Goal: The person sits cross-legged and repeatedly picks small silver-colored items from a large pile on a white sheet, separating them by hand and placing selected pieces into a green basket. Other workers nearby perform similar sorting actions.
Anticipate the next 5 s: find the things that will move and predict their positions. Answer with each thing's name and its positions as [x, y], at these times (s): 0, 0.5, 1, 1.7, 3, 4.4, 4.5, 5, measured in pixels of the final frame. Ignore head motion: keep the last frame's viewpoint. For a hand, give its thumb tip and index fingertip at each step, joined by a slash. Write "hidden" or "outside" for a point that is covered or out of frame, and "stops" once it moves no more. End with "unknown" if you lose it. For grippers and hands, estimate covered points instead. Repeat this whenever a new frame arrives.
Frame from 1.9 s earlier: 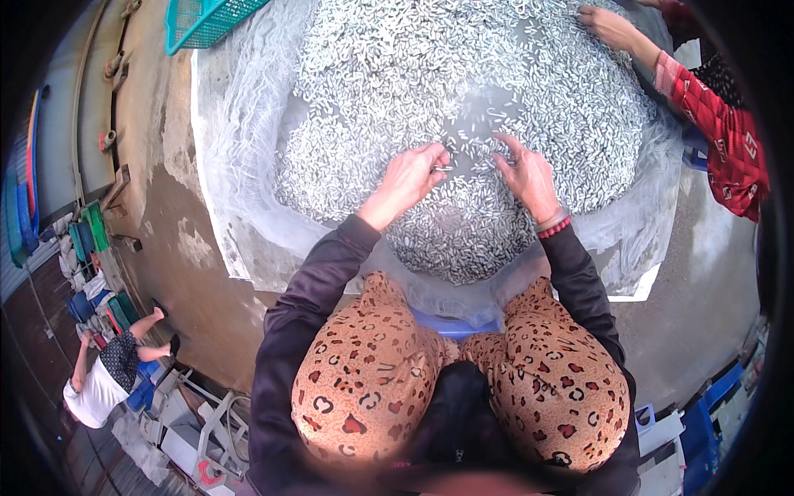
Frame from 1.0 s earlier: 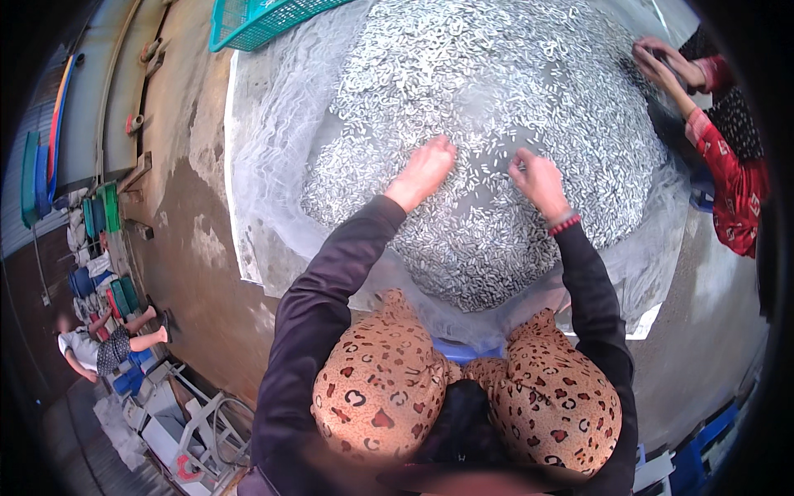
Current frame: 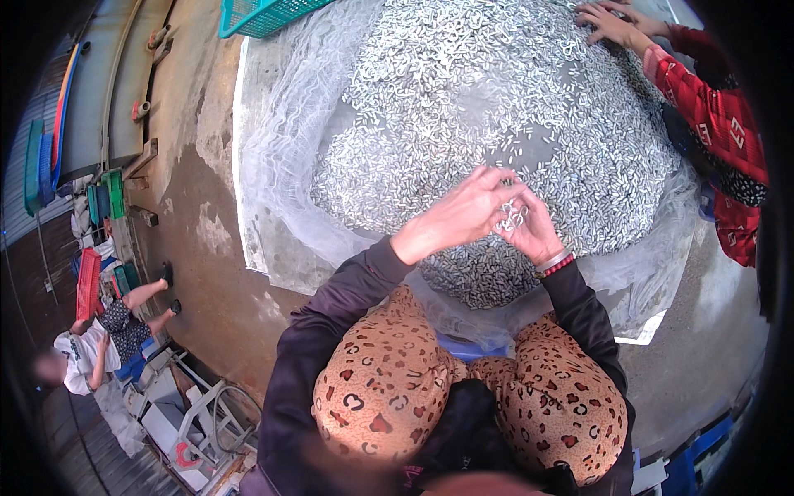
handful of small silver fish: [511, 217] [539, 218] hidden hidden hidden hidden hidden hidden
handful of small silver fish: hidden hidden hidden hidden hidden [440, 190] [446, 196] [564, 229]
left hand: [504, 205]/[515, 183] [454, 151]/[450, 130] [481, 195]/[482, 202] [451, 183]/[457, 180] [454, 224]/[448, 213] [450, 167]/[454, 181] [463, 180]/[463, 181] [487, 206]/[479, 196]
right hand: [519, 181]/[489, 179] [551, 193]/[526, 185] [541, 219]/[538, 222] [525, 218]/[529, 224] [501, 194]/[494, 182] [497, 217]/[502, 216] [510, 211]/[509, 209] [576, 210]/[565, 210]

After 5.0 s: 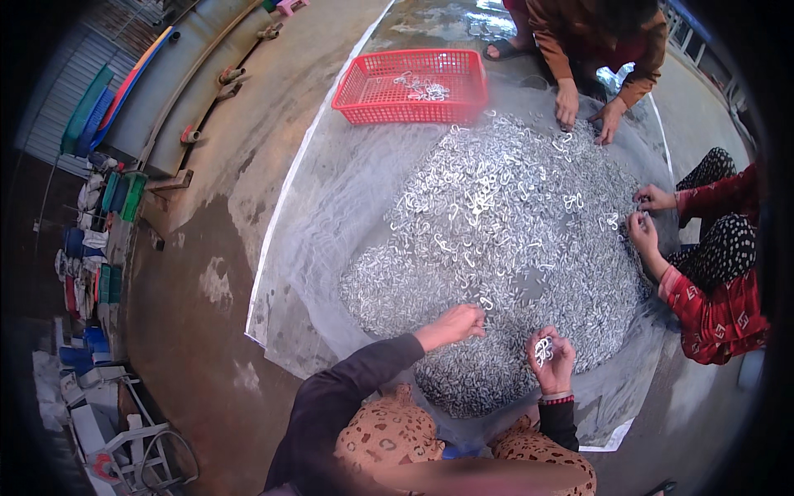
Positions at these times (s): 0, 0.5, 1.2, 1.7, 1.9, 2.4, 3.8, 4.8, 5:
left hand: [482, 331]/[477, 323] [487, 311]/[505, 315] [480, 249]/[482, 244] [469, 321]/[469, 313] [472, 299]/[473, 292] [454, 271]/[437, 254] [467, 306]/[479, 299] [489, 322]/[484, 315] [494, 314]/[496, 308]
right hand: [555, 336]/[546, 336] [492, 340]/[489, 309] [535, 281]/[544, 248] [509, 333]/[500, 318] [508, 300]/[505, 274] [491, 318]/[485, 303] [523, 336]/[528, 303] [521, 329]/[510, 328] [520, 330]/[510, 329]

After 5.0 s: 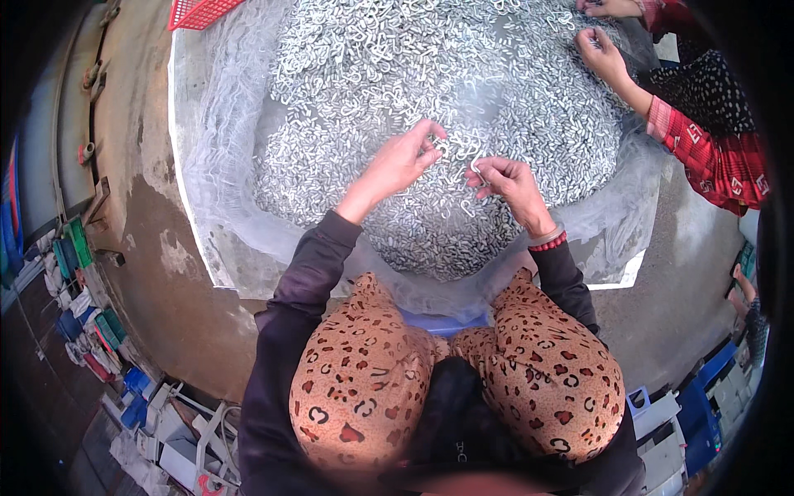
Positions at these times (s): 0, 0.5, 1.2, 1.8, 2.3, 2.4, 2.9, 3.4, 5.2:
small silver fish: [476, 166] [475, 176] [665, 364] [557, 386] [562, 230] [550, 186] [478, 128] [475, 169] hidden
small bunch of silver fish: hidden hidden hidden hidden [362, 281] [369, 258] hidden hidden hidden
left hand: [442, 154]/[443, 146] [451, 176]/[450, 165] [392, 388]/[276, 415] [498, 376]/[467, 368] [292, 219]/[338, 246] [374, 204]/[385, 209] [441, 203]/[417, 159] [461, 197]/[453, 166] [425, 171]/[415, 164]

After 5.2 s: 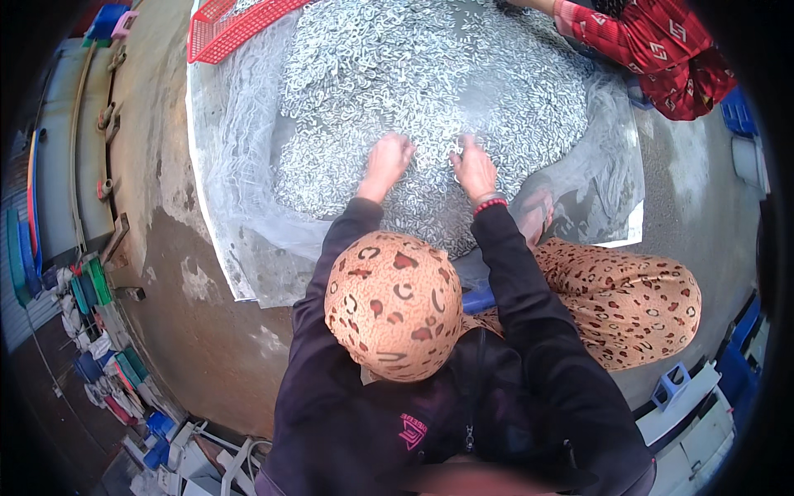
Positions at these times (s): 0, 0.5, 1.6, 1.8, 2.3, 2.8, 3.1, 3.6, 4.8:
small bunch of silver fish: hidden hidden [377, 135] [384, 142] [390, 144] [396, 146] [400, 156] hidden [369, 164]
left hand: [416, 146]/[406, 143] [424, 144]/[415, 138] [371, 96]/[386, 116] [387, 111]/[395, 127] [423, 141]/[419, 140] [405, 132]/[415, 127] [415, 134]/[417, 145] [417, 136]/[408, 130] [367, 155]/[378, 149]
right hand: [456, 151]/[465, 144] [449, 157]/[456, 149] [459, 130]/[449, 132] [457, 170]/[465, 163] [464, 143]/[466, 142] [476, 143]/[473, 134] [495, 146]/[488, 140] [454, 145]/[457, 146] [437, 187]/[446, 184]

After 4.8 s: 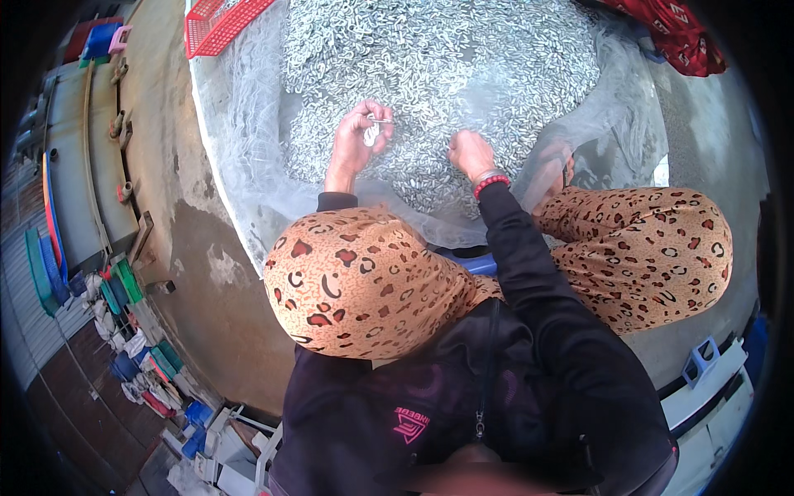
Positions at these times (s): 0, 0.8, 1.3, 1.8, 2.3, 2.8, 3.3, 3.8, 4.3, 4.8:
small bunch of silver fish: hidden hidden [491, 92] [484, 105] [474, 112] [465, 118] [448, 135] [438, 128] [427, 121] [425, 148]
left hand: [368, 122]/[379, 116] [414, 151]/[411, 146] [400, 135]/[398, 122] [400, 128]/[395, 122] [407, 132]/[403, 132] [411, 121]/[412, 132] [407, 128]/[401, 138] [393, 122]/[379, 128] [395, 131]/[388, 135] [382, 123]/[381, 133]
right hand: [449, 151]/[458, 147] [456, 101]/[463, 98] [491, 71]/[484, 69] [478, 78]/[469, 75] [434, 149]/[435, 147] [467, 95]/[448, 98] [435, 113]/[431, 112] [417, 122]/[412, 117] [409, 128]/[405, 122] [407, 129]/[398, 129]

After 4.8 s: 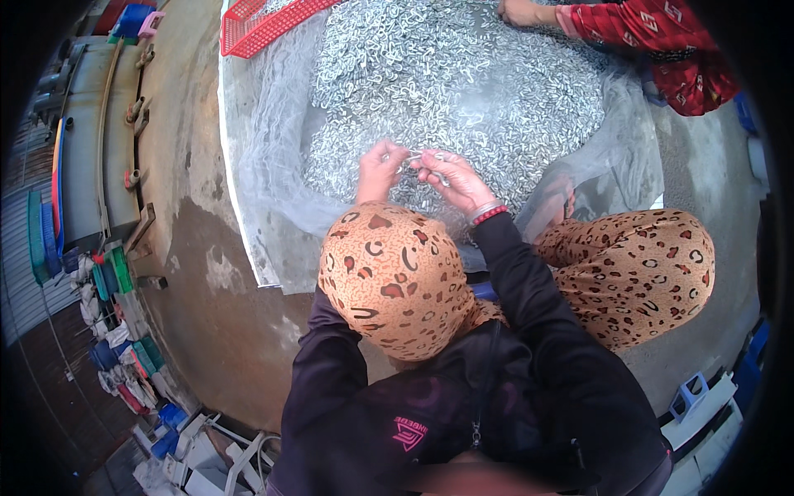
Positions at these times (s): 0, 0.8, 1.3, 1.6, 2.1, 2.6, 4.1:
small bunch of silver fish: hidden hidden [379, 161] [408, 166] [399, 159] [402, 179] hidden
small bunch of silver fish: [439, 174] [426, 156] [439, 148] [447, 143] [450, 145] [432, 171] [420, 147]
left hand: [402, 147]/[399, 156] [408, 163]/[403, 168] [385, 155]/[383, 140] [421, 147]/[425, 154] [416, 153]/[417, 157] [421, 177]/[419, 180] [407, 143]/[406, 157]
right hand: [425, 155]/[416, 154] [412, 153]/[413, 155] [437, 151]/[429, 146] [435, 142]/[435, 142] [438, 147]/[436, 142] [426, 163]/[423, 161] [429, 150]/[426, 147]

